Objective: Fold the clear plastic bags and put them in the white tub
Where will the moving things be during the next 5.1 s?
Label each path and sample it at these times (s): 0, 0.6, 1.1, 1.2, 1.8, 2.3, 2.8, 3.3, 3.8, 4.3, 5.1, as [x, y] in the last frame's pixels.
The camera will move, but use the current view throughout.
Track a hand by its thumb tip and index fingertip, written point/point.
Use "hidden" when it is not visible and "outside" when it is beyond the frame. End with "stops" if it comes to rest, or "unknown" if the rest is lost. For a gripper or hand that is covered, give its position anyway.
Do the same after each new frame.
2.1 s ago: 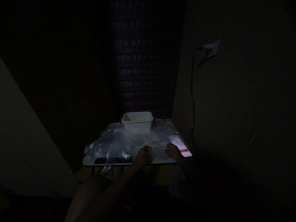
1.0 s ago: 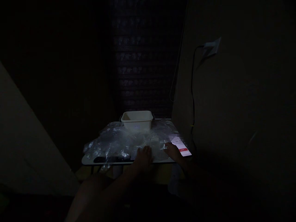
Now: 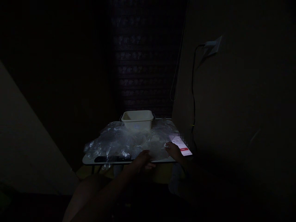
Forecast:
right hand: [166, 148]/[165, 146] [167, 148]/[165, 146] [166, 149]/[165, 145] [166, 149]/[165, 145] [167, 150]/[166, 144] [166, 149]/[165, 143] [167, 150]/[165, 144] [155, 153]/[153, 147] [159, 151]/[159, 144] [158, 155]/[157, 147] [157, 154]/[156, 146]

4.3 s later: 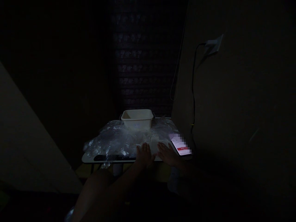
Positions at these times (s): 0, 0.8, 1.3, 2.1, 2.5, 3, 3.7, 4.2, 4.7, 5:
clear plastic bag: [154, 147] [154, 146] [154, 146] [155, 146] [154, 145] [154, 147] [150, 142] stops
right hand: [158, 154]/[157, 146] [156, 153]/[155, 145] [159, 151]/[159, 144] [159, 152]/[159, 145] [160, 144]/[159, 138] [164, 139]/[161, 135] [163, 134]/[158, 136] [160, 139]/[159, 138] [160, 140]/[160, 139] [162, 139]/[160, 136]

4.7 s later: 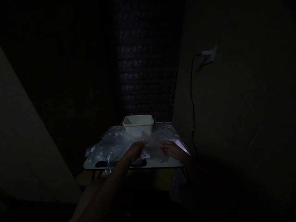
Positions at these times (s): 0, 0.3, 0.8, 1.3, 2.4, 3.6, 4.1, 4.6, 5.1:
clear plastic bag: [154, 149] [154, 147] [154, 150] [156, 153] stops
left hand: [147, 145]/[149, 144] [146, 146]/[148, 144] [144, 148]/[145, 145] [146, 148]/[148, 149] [153, 170]/[151, 155] unknown
right hand: [161, 145]/[162, 145] [163, 144]/[162, 141] [164, 146]/[163, 143] [168, 146]/[165, 144] [152, 162]/[151, 153] [164, 156]/[165, 150] [162, 153]/[162, 148] [161, 154]/[161, 148] [160, 150]/[160, 146]

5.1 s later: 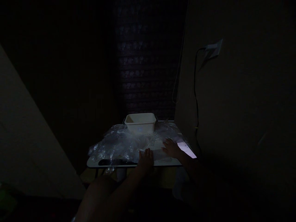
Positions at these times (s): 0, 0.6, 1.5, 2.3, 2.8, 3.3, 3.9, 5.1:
clear plastic bag: [159, 154] [160, 154] [161, 150] [154, 149] [154, 149] [154, 147] [156, 149] [159, 157]
left hand: [154, 168]/[152, 151] [157, 168]/[156, 153] [156, 153]/[156, 157] [153, 145]/[152, 147] [151, 145]/[152, 144] unknown
right hand: [162, 148]/[163, 144] [164, 149]/[164, 148] [167, 139]/[165, 143] [157, 144]/[158, 145] [158, 146]/[158, 146] [159, 145]/[158, 144] [161, 144]/[159, 142] [159, 166]/[158, 150]

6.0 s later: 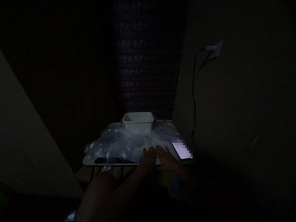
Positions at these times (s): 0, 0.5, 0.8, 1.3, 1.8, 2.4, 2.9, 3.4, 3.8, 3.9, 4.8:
clear plastic bag: [156, 157] [156, 157] [156, 157] [156, 157] [156, 157] [156, 157] [156, 158] [157, 159] [156, 159] [155, 155] [150, 135]
left hand: [158, 164]/[155, 150] [157, 164]/[156, 151] [157, 164]/[156, 151] [157, 164]/[156, 151] [157, 163]/[155, 151] [157, 163]/[156, 151] [157, 163]/[155, 151] [158, 164]/[159, 153] [157, 165]/[158, 165] [155, 158]/[155, 158] [147, 139]/[145, 137]

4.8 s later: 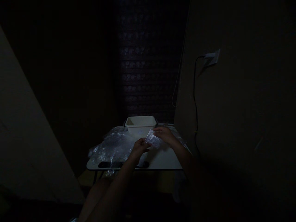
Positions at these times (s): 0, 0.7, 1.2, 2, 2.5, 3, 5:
clear plastic bag: [153, 139] [149, 137] [151, 145] [146, 134] [145, 120] [142, 124] [136, 133]
left hand: [150, 143]/[149, 141] [148, 141]/[147, 142] [149, 141]/[149, 140] [132, 132]/[131, 130] [129, 124]/[125, 123] [128, 130]/[124, 122] [127, 132]/[127, 123]
right hand: [154, 134]/[153, 131] [152, 135]/[152, 135] [151, 141]/[150, 137] [149, 134]/[148, 134] [147, 118]/[145, 117] [144, 122]/[142, 120] [137, 123]/[138, 130]

